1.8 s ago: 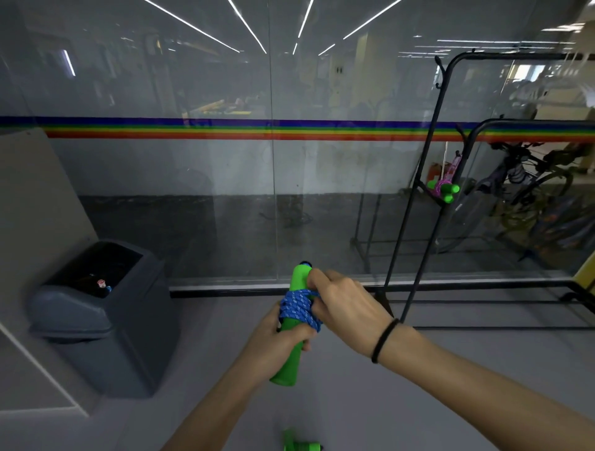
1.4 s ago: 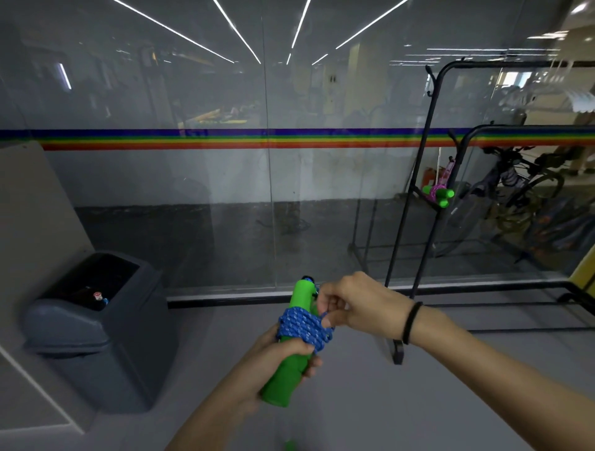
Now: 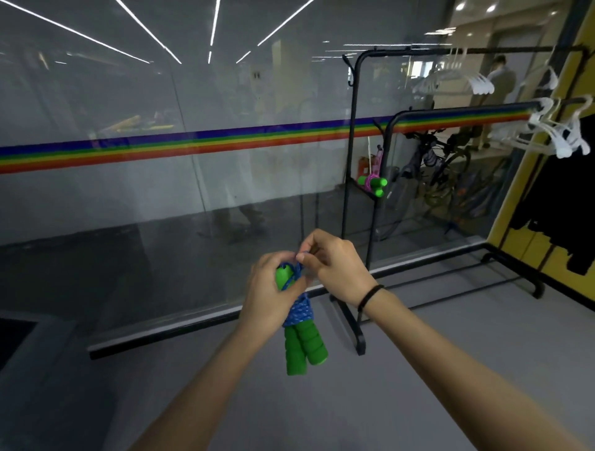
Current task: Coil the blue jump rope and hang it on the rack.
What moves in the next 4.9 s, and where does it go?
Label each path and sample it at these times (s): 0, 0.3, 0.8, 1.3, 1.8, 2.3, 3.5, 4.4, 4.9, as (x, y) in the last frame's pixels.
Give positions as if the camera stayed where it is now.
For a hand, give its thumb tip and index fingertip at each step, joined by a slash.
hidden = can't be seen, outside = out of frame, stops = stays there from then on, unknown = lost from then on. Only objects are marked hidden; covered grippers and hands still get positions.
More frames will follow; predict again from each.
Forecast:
blue jump rope with green handles: (298, 312) (335, 267) (341, 215) (376, 180) (386, 199) (362, 169) (362, 169) hidden hidden
left hand: (307, 278)/(299, 256) (346, 208)/(349, 202) (356, 154)/(359, 151) (370, 117)/(372, 114) (380, 136)/(382, 133) (367, 160)/(370, 154) (232, 444)/(249, 447) outside outside
right hand: (298, 253)/(303, 255) (346, 194)/(351, 196) (361, 150)/(365, 151) (375, 112)/(377, 115) (388, 132)/(391, 129) (376, 154)/(374, 154) (265, 419)/(270, 429) outside outside

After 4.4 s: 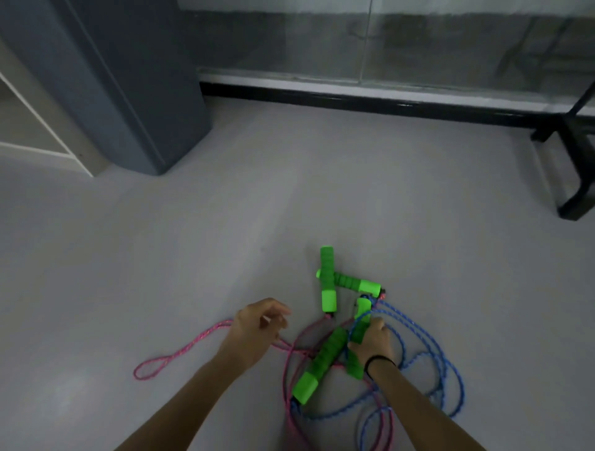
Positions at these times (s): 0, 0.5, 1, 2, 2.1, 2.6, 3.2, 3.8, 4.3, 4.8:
blue jump rope with green handles: (372, 363) (398, 373) (378, 362) (389, 326) (389, 325) (363, 299) (384, 347) (358, 319) (348, 306) hidden
left hand: (273, 321)/(288, 318) (290, 324)/(307, 324) (291, 323)/(307, 324) (304, 314)/(319, 319) (302, 313)/(318, 318) (333, 350)/(330, 313) (316, 378)/(319, 373) (324, 333)/(337, 323) (322, 267)/(323, 246) outside
right hand: (348, 349)/(374, 331) (439, 366)/(449, 357) (388, 324)/(395, 320) (393, 277)/(401, 268) (394, 276)/(403, 269) (352, 268)/(356, 254) (413, 323)/(431, 310) (352, 309)/(348, 286) (329, 303)/(324, 285) outside

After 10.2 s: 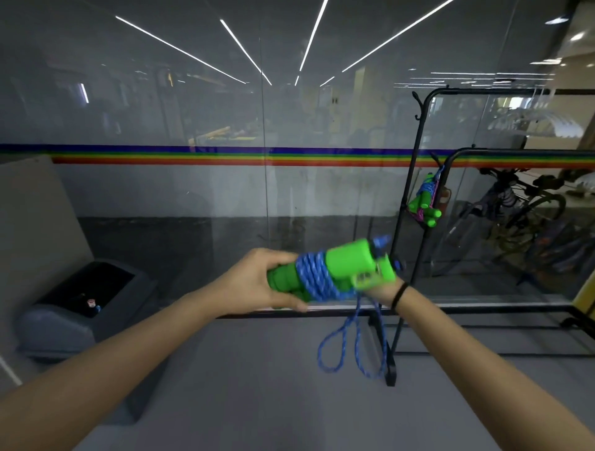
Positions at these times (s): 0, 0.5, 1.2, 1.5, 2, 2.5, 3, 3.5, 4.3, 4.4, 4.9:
blue jump rope with green handles: (318, 275) (298, 253) (301, 302) (306, 251) (299, 251) (337, 314) (310, 244) stops
left hand: (310, 312)/(315, 281) (295, 280)/(274, 268) (280, 298)/(284, 293) (305, 272)/(300, 255) (292, 275)/(276, 264) (308, 339)/(308, 319) (318, 286)/(324, 286) (323, 269)/(311, 245) (306, 252)/(317, 259) (310, 252)/(316, 253) (319, 259)/(322, 247)
right hand: (328, 277)/(323, 265) (310, 293)/(316, 287) (324, 247)/(324, 246) (326, 264)/(322, 273) (318, 285)/(335, 287) (324, 228)/(327, 224) (339, 234)/(332, 232) (324, 251)/(334, 230) (357, 213)/(355, 222) (347, 220)/(343, 222) (320, 244)/(318, 236)

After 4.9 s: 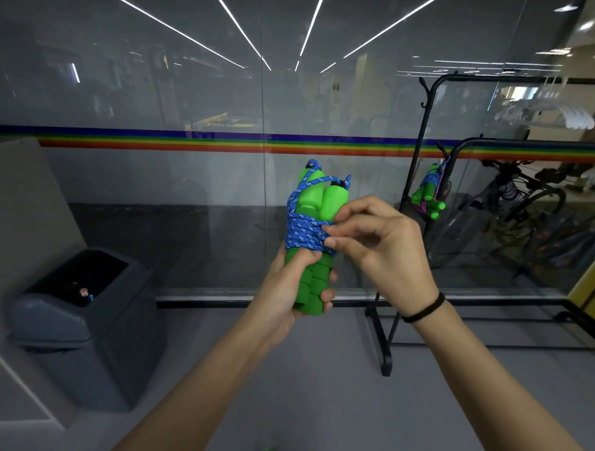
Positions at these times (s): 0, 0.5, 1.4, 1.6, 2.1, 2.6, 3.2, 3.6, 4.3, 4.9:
blue jump rope with green handles: (311, 234) (313, 240) (300, 258) (302, 250) (303, 243) (308, 254) (303, 252) (283, 261) (265, 260) (254, 268)
left hand: (324, 254)/(326, 241) (323, 258)/(322, 246) (315, 272)/(320, 273) (319, 265)/(327, 262) (316, 259)/(320, 251) (317, 274)/(317, 250) (312, 271)/(313, 259) (285, 277)/(290, 263) (264, 289)/(266, 250) (274, 299)/(282, 288)
right hand: (326, 238)/(323, 229) (323, 255)/(333, 235) (316, 250)/(314, 241) (321, 241)/(326, 240) (325, 240)/(324, 239) (321, 266)/(335, 249) (321, 243)/(319, 237) (302, 264)/(307, 263) (301, 244)/(299, 246) (293, 240)/(283, 243)

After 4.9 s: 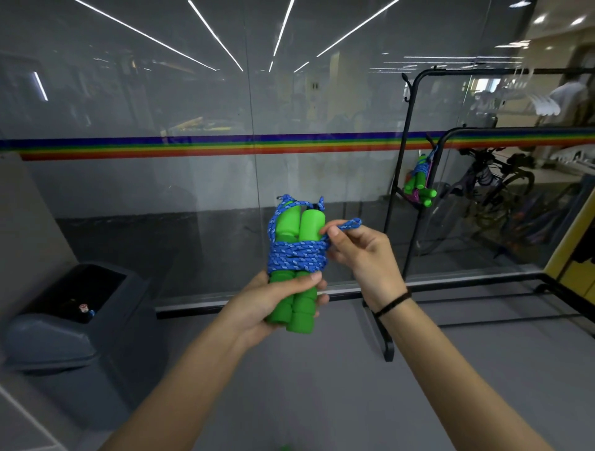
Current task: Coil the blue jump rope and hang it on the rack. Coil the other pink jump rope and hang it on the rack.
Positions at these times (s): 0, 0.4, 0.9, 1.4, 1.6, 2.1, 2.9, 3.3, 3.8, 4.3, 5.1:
blue jump rope with green handles: (297, 257) (281, 249) (302, 277) (357, 292) (374, 276) (412, 207) (363, 150) (379, 129) (388, 130) (385, 138) (385, 138)
left hand: (324, 283)/(326, 273) (285, 275)/(290, 266) (323, 289)/(313, 277) (350, 265)/(344, 269) (362, 233)/(327, 230) (414, 179)/(413, 171) (361, 122)/(363, 121) (382, 100)/(382, 100) (402, 105)/(403, 104) (382, 126)/(383, 125) (323, 208)/(326, 207)
right hand: (330, 229)/(323, 231) (365, 233)/(358, 238) (331, 231)/(325, 230) (362, 210)/(362, 218) (381, 203)/(381, 211) (414, 165)/(409, 164) (370, 120)/(372, 120) (393, 95)/(394, 100) (409, 98)/(411, 99) (389, 123)/(390, 124) (342, 209)/(343, 207)

